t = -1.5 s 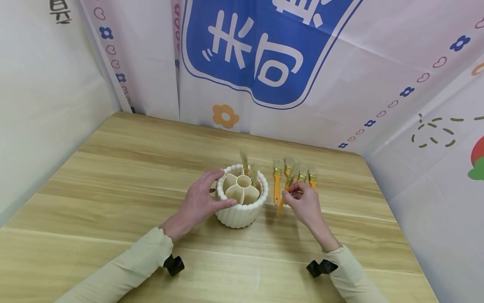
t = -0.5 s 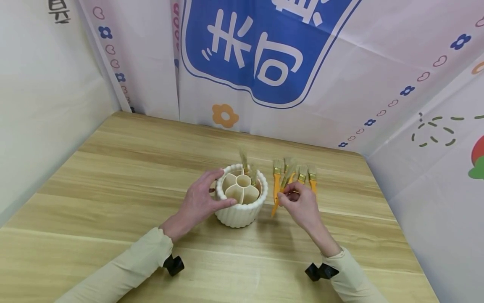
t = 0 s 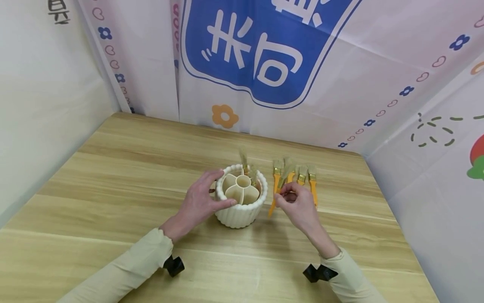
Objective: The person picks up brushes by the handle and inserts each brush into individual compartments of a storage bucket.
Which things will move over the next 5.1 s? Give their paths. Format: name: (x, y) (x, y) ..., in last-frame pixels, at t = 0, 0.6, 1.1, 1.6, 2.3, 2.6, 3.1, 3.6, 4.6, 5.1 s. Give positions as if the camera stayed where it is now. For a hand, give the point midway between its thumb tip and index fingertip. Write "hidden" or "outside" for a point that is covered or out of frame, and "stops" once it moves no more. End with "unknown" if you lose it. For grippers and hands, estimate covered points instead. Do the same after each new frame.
orange-handled paintbrush: (278, 189) (276, 192) (272, 192) (270, 185) (273, 175) (274, 173) (261, 180) (254, 185) stops
right hand: (270, 196) (267, 197) (264, 196) (262, 191) (263, 184) (264, 181) (252, 189) (246, 196) (271, 189) (276, 190)

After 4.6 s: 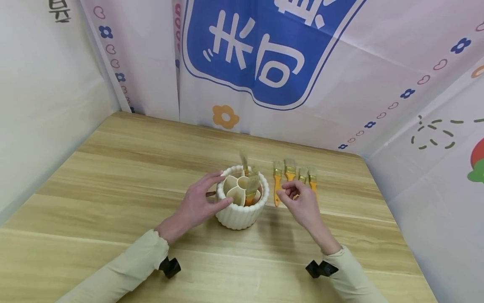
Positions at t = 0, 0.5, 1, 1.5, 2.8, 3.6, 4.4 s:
left hand: (222, 189) (222, 193) (223, 201) stops
right hand: (273, 190) (277, 191) (289, 189) (299, 188) (310, 191) stops

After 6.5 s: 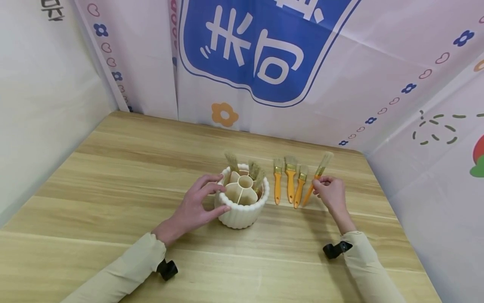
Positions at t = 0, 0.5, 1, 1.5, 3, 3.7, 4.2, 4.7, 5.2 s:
orange-handled paintbrush: (317, 178) (313, 178) (306, 179) (304, 181) (299, 181) (296, 181) (293, 182) stops
right hand: (308, 182) (303, 182) (298, 183) (295, 185) (290, 185) (287, 185) (284, 186) stops

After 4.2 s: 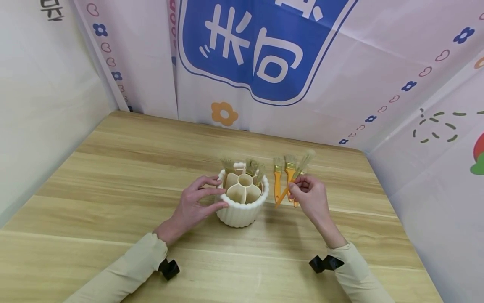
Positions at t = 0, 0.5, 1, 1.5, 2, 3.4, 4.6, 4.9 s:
orange-handled paintbrush: (293, 181) (291, 181) (292, 178) (291, 177) (288, 176) (274, 173) (257, 186) (257, 191)
right hand: (284, 184) (282, 185) (281, 185) (279, 184) (276, 182) (267, 181) (252, 198) (252, 196)

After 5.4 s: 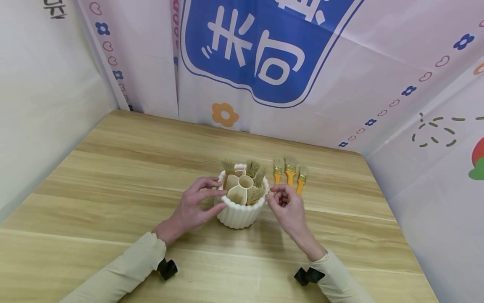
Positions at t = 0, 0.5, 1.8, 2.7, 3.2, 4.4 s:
right hand: (261, 195) (269, 192) (279, 191) (292, 189) (298, 189) (298, 181)

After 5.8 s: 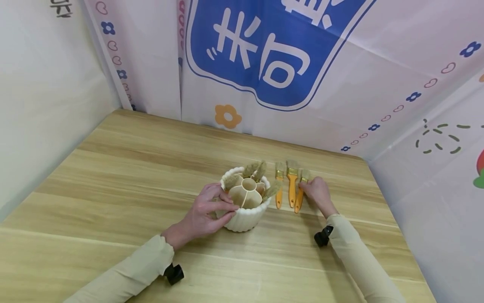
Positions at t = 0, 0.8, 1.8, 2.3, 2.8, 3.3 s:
orange-handled paintbrush: (302, 190) (303, 189) (308, 190) stops

